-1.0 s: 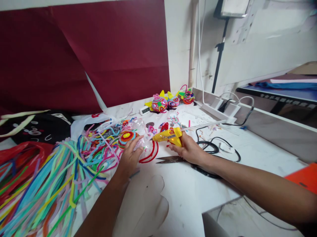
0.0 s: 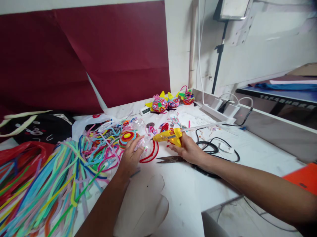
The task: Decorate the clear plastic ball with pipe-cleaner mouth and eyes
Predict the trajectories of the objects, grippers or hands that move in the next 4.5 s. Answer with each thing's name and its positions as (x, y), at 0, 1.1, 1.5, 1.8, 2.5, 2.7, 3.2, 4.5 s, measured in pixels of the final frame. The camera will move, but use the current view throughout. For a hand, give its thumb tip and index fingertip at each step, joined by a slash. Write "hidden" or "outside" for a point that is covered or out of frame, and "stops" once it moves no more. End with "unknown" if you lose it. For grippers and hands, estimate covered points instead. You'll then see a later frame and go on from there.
yellow hot glue gun: (170, 136) (172, 133) (172, 133) (172, 134) (170, 136) (170, 137) (175, 135) (178, 154)
right hand: (170, 146)/(171, 138) (170, 144)/(173, 136) (170, 143)/(173, 136) (170, 144)/(173, 137) (170, 147)/(171, 141) (170, 148)/(171, 141) (173, 149)/(177, 142) (150, 141)/(157, 140)

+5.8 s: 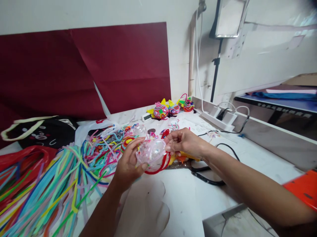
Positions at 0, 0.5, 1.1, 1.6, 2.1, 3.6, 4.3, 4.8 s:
right hand: (162, 154)/(165, 146) (165, 154)/(167, 148) (165, 157)/(167, 150) (166, 157)/(168, 151) (166, 156)/(167, 151) (165, 153)/(167, 149) (164, 151)/(166, 148) (165, 147)/(166, 148)

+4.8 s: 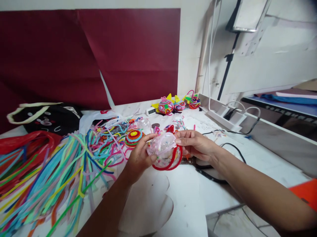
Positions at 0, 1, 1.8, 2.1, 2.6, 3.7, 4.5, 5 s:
clear plastic ball with red pipe-cleaner mouth: (165, 151) (167, 152) (166, 156) (166, 157) (165, 158) (165, 157) (164, 153) (164, 153)
left hand: (158, 157)/(156, 136) (159, 160)/(155, 134) (159, 164)/(161, 139) (160, 164)/(163, 141) (160, 165)/(163, 142) (161, 166)/(162, 141) (157, 159)/(157, 137) (159, 159)/(158, 137)

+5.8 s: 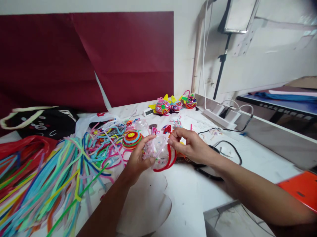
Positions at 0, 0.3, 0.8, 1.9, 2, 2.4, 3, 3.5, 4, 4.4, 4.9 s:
clear plastic ball with red pipe-cleaner mouth: (160, 152) (159, 151) (155, 149) (151, 147) stops
left hand: (156, 158)/(155, 137) (154, 157)/(153, 136) (149, 153)/(149, 133) (146, 148)/(145, 132) (146, 149)/(144, 132) (142, 146)/(144, 131) unknown
right hand: (171, 141)/(173, 145) (175, 134)/(177, 138) (197, 150)/(194, 146) (196, 159)/(190, 149) (196, 159)/(190, 149) (196, 160)/(190, 148) (196, 159)/(190, 149) (196, 159)/(190, 151) (195, 158)/(190, 151) (196, 158)/(191, 151) (190, 152)/(187, 144)

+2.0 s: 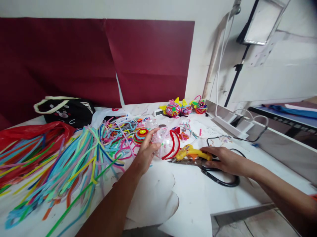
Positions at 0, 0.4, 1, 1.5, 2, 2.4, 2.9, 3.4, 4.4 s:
clear plastic ball with red pipe-cleaner mouth: (165, 144) (165, 144) (164, 144) (164, 144) (164, 144) (162, 143) (162, 144) (167, 149) (169, 148)
right hand: (205, 162)/(199, 152) (205, 162)/(199, 151) (204, 162)/(199, 152) (204, 161)/(199, 154) (204, 161)/(199, 153) (205, 161)/(200, 153) (201, 153)/(198, 145) (181, 146)/(174, 135) (211, 154)/(204, 146)

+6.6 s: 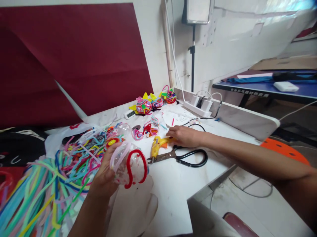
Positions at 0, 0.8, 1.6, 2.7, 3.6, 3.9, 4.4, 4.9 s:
yellow hot glue gun: (158, 144) (157, 125) (166, 130) (166, 133) (168, 133) stops
clear plastic ball with red pipe-cleaner mouth: (129, 165) (123, 173) (129, 181) (133, 180) (133, 178) (134, 178) hidden hidden
left hand: (116, 168)/(121, 144) (102, 177)/(117, 152) (106, 185)/(120, 155) (110, 186)/(125, 157) (115, 182)/(127, 155) (111, 183)/(127, 155) unknown
right hand: (173, 144)/(168, 140) (168, 133)/(165, 133) (165, 144)/(165, 139) (167, 147)/(168, 141) (169, 149)/(171, 143) (169, 148)/(170, 144) (171, 148)/(164, 138) (170, 146)/(167, 139)

